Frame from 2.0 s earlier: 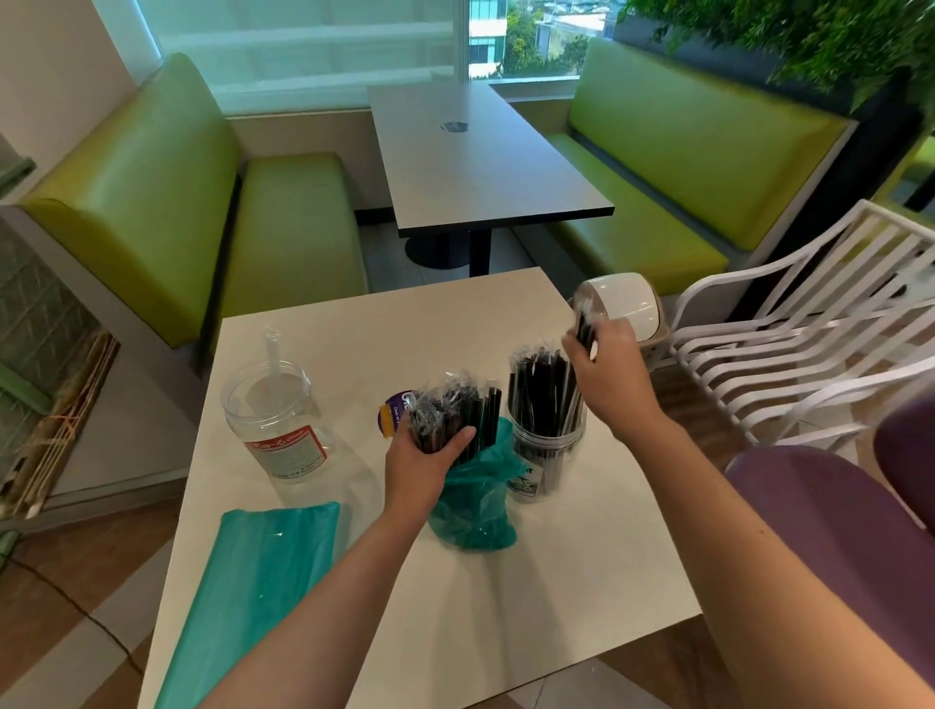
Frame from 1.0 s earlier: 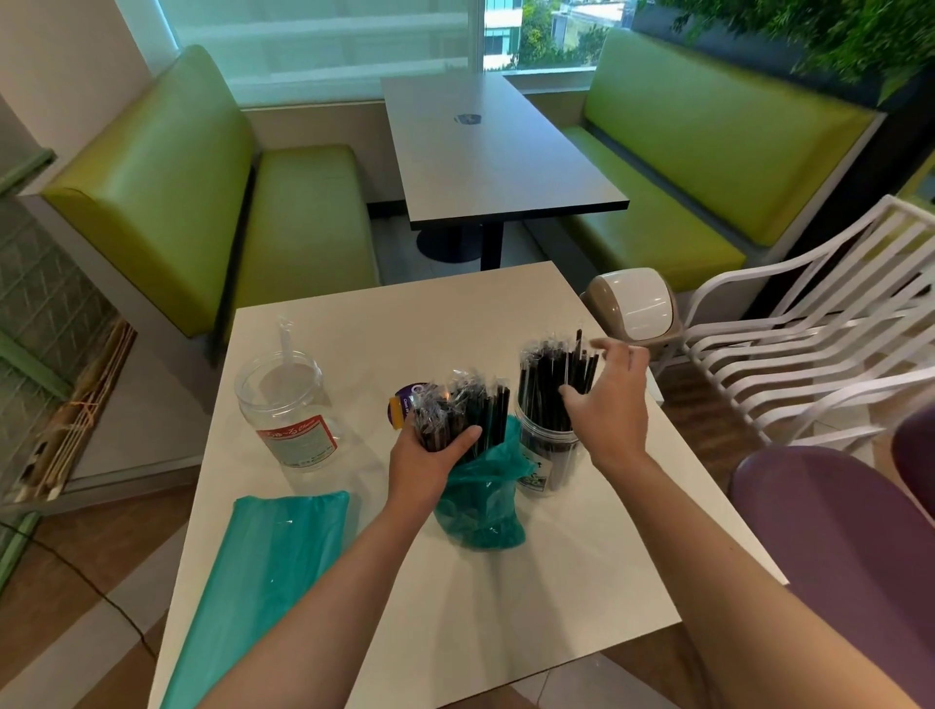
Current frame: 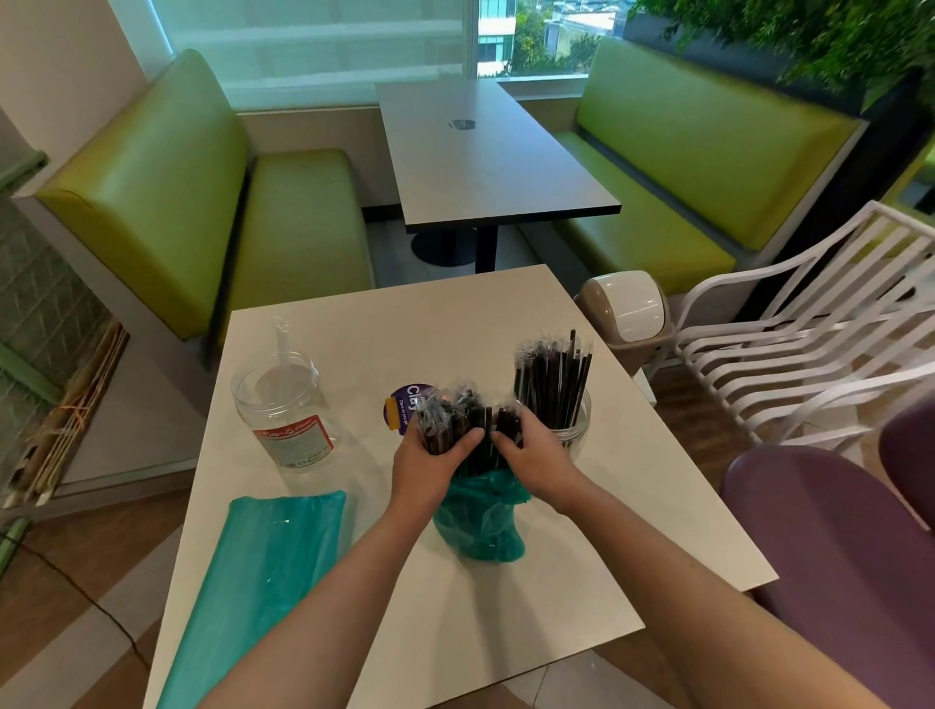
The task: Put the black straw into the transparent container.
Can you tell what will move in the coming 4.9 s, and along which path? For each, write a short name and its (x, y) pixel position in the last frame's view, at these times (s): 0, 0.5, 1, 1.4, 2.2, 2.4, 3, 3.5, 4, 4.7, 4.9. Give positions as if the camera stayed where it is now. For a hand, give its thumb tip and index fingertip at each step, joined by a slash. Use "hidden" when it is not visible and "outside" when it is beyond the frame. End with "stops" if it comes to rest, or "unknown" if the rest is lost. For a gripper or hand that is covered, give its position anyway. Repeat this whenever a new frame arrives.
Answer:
bunch of wrapped black straws: (505, 443) (507, 443) (515, 411) (558, 337) (576, 395) (570, 398) (567, 397) hidden hidden hidden hidden
bunch of wrapped black straws: hidden hidden hidden hidden hidden hidden hidden hidden (501, 434) (549, 369) (575, 326)
right hand: (490, 428)/(488, 410) (487, 435)/(488, 421) (501, 388)/(501, 384) (570, 266)/(565, 275) (570, 384)/(587, 378) (562, 397)/(579, 385) (563, 379)/(594, 355) (488, 447)/(494, 394) (485, 426)/(487, 405) (549, 330)/(539, 341) (586, 278)/(582, 283)

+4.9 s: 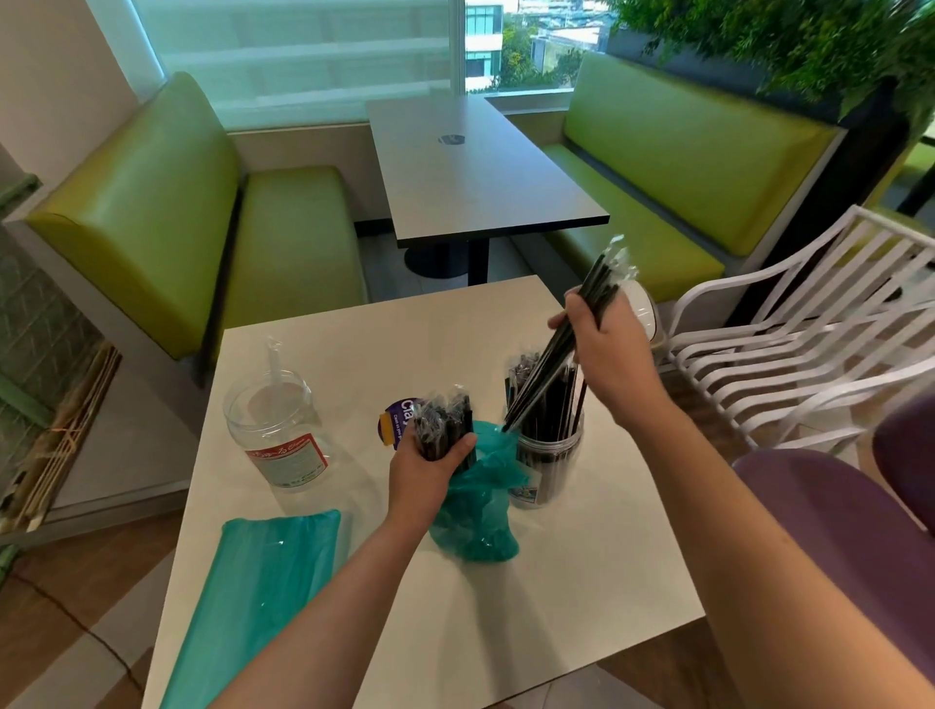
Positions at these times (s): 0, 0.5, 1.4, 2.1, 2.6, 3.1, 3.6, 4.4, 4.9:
teal plastic bag of black straws: (473, 501) (472, 501) (473, 502) (472, 503) (471, 506) (470, 515) (472, 523) (478, 510) (477, 507)
bunch of wrapped black straws: (564, 339) (553, 390) (542, 402) hidden hidden hidden hidden hidden hidden
bunch of wrapped black straws: hidden hidden hidden hidden hidden hidden (489, 446) (527, 406) (558, 350)
right hand: (573, 291)/(570, 296) (539, 369)/(556, 355) (536, 369)/(548, 335) (512, 379)/(526, 355) (521, 387)/(522, 350) (479, 457)/(486, 390) (473, 441)/(478, 412) (528, 355)/(527, 345) (559, 297)/(572, 292)

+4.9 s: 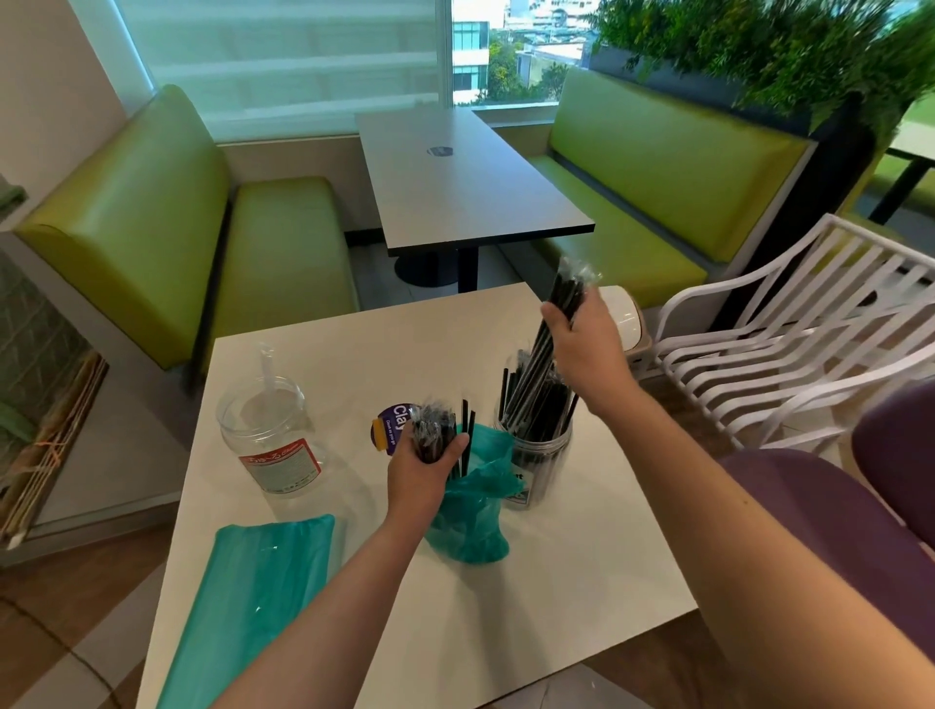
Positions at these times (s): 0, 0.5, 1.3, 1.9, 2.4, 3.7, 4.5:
teal plastic bag of black straws: (469, 506) (465, 504) (462, 503) (460, 512) (465, 519) (464, 528) (463, 528)
bunch of wrapped black straws: (545, 351) (518, 399) hidden hidden hidden hidden hidden
bunch of wrapped black straws: hidden hidden hidden hidden (467, 438) (526, 396) (547, 400)
left hand: (466, 433)/(428, 419) (463, 434)/(425, 422) (459, 431)/(420, 419) (461, 438)/(429, 422) (469, 442)/(449, 429) (475, 433)/(450, 425) (473, 435)/(446, 422)
right hand: (545, 300)/(558, 295) (489, 395)/(508, 373) (490, 392)/(483, 384) (451, 468)/(465, 428) (462, 449)/(462, 438) (522, 357)/(516, 358) (533, 400)/(549, 392)

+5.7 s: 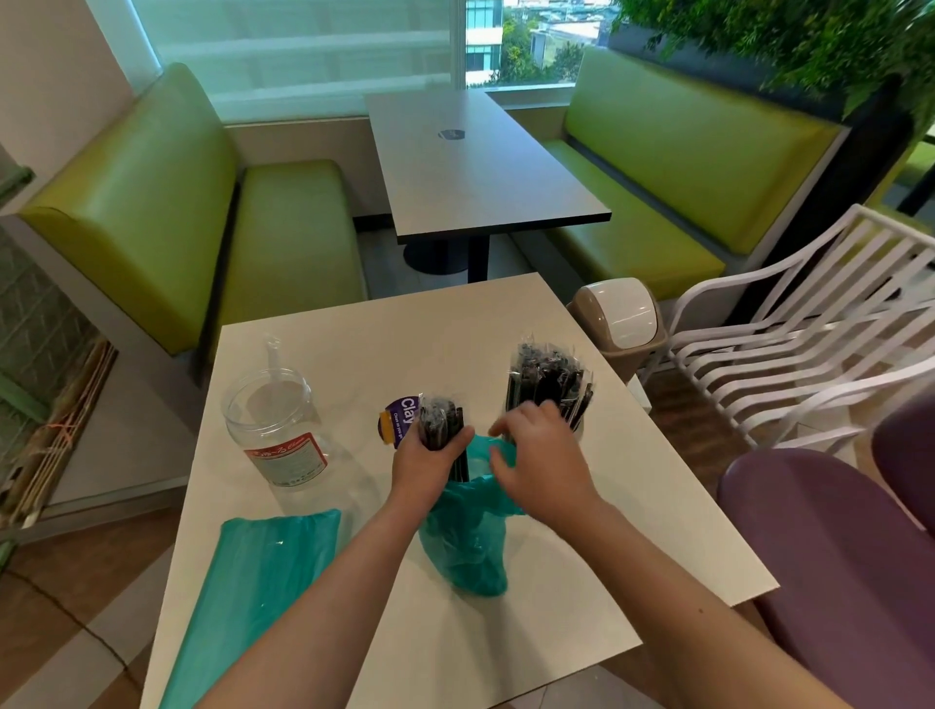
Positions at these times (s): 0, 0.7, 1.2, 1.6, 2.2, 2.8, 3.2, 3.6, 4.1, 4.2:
teal plastic bag of black straws: (466, 522) (479, 525) (483, 528) (484, 528) (489, 528) (489, 526) (486, 523) stops
bunch of wrapped black straws: hidden hidden hidden hidden (502, 440) (543, 390) (584, 309) (558, 386) hidden hidden
left hand: (474, 426)/(440, 413) (478, 496)/(452, 426) (475, 472)/(458, 432) (481, 443)/(474, 430) (480, 432)/(470, 422) (491, 428)/(477, 414) stops
right hand: (488, 449)/(495, 427) (480, 465)/(476, 447) (473, 454)/(479, 440) (480, 449)/(484, 444) (491, 450)/(486, 433) (535, 359)/(527, 358) (573, 289)/(570, 284) (542, 384)/(571, 373) (532, 350)/(523, 327) (532, 362)/(525, 343)

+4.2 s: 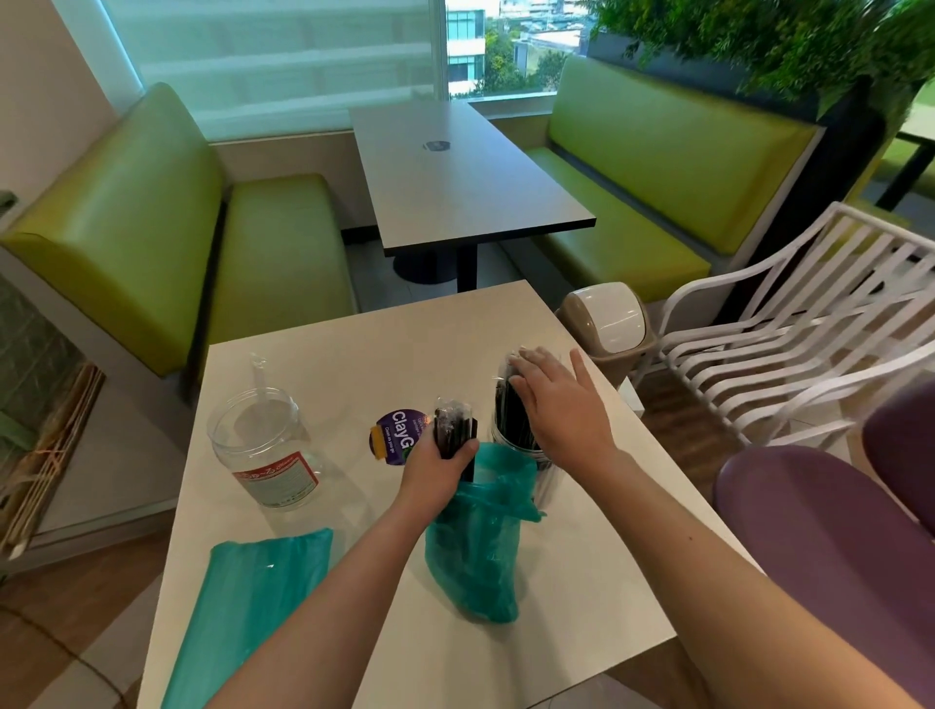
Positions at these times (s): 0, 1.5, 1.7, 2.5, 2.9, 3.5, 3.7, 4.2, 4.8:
teal plastic bag of black straws: (475, 534) (475, 533) (466, 527) (475, 532) (469, 536) (473, 546) (477, 546) (488, 552) (472, 546)
bunch of wrapped black straws: hidden hidden hidden hidden hidden (495, 449) (500, 447) (505, 440) (546, 375)
left hand: (476, 438)/(461, 426) (493, 423)/(470, 411) (478, 422)/(456, 411) (475, 465)/(465, 437) (469, 450)/(460, 431) (477, 442)/(471, 432) (483, 440)/(479, 430) (489, 437)/(485, 429) (495, 430)/(479, 428)
right hand: (518, 373)/(511, 354) (538, 400)/(530, 369) (519, 409)/(515, 398) (480, 464)/(471, 454) (469, 465)/(467, 462) (471, 468)/(470, 452) (476, 464)/(472, 443) (491, 462)/(484, 444) (539, 353)/(545, 340)

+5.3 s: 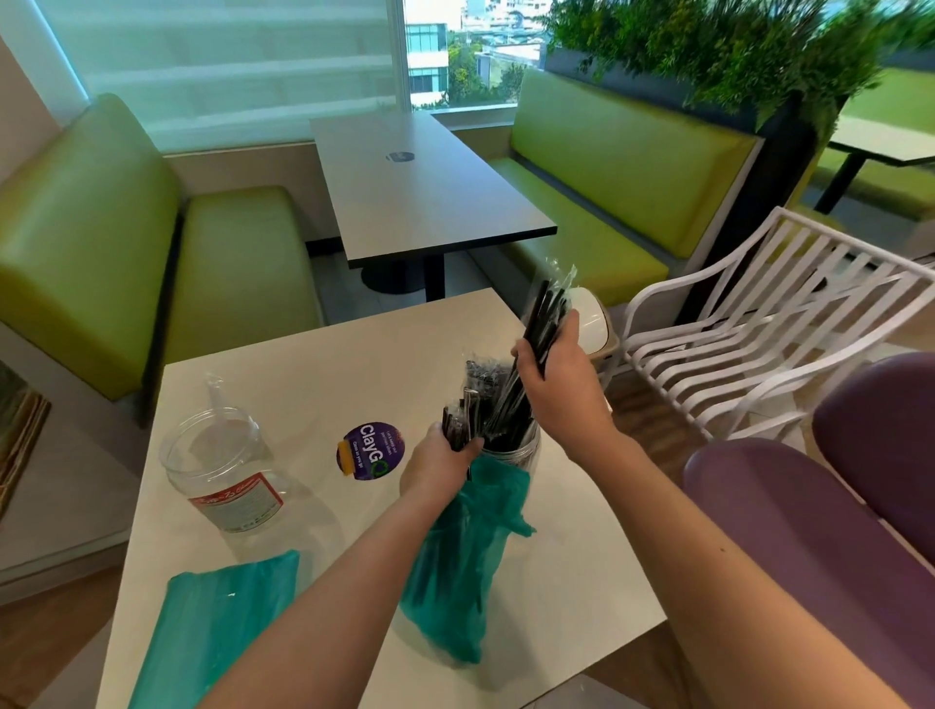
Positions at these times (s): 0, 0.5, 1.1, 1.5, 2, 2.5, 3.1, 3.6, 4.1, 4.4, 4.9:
teal plastic bag of black straws: (460, 556) (458, 554) (459, 554) (454, 554) (435, 556) (438, 560) (443, 565) (451, 553) (440, 551) (455, 551) (452, 557)
bunch of wrapped black straws: (529, 358) (521, 392) hidden hidden hidden hidden hidden hidden hidden hidden hidden
bunch of wrapped black straws: hidden hidden hidden hidden hidden hidden (446, 462) (462, 454) (501, 370) (529, 324) (515, 363)
left hand: (480, 435)/(456, 438) (480, 435)/(455, 436) (480, 436)/(455, 435) (477, 436)/(460, 432) (450, 444)/(442, 439) (431, 453)/(431, 444) (430, 450)/(433, 441) (430, 442)/(438, 438) (455, 434)/(438, 438) (474, 432)/(454, 431) (478, 437)/(455, 407)
right hand: (521, 338)/(542, 321) (510, 385)/(529, 363) (494, 382)/(497, 330) (496, 415)/(495, 376) (420, 500)/(443, 460) (435, 480)/(432, 467) (437, 473)/(433, 460) (445, 452)/(445, 453) (495, 337)/(495, 338) (523, 292)/(522, 300) (501, 347)/(506, 339)

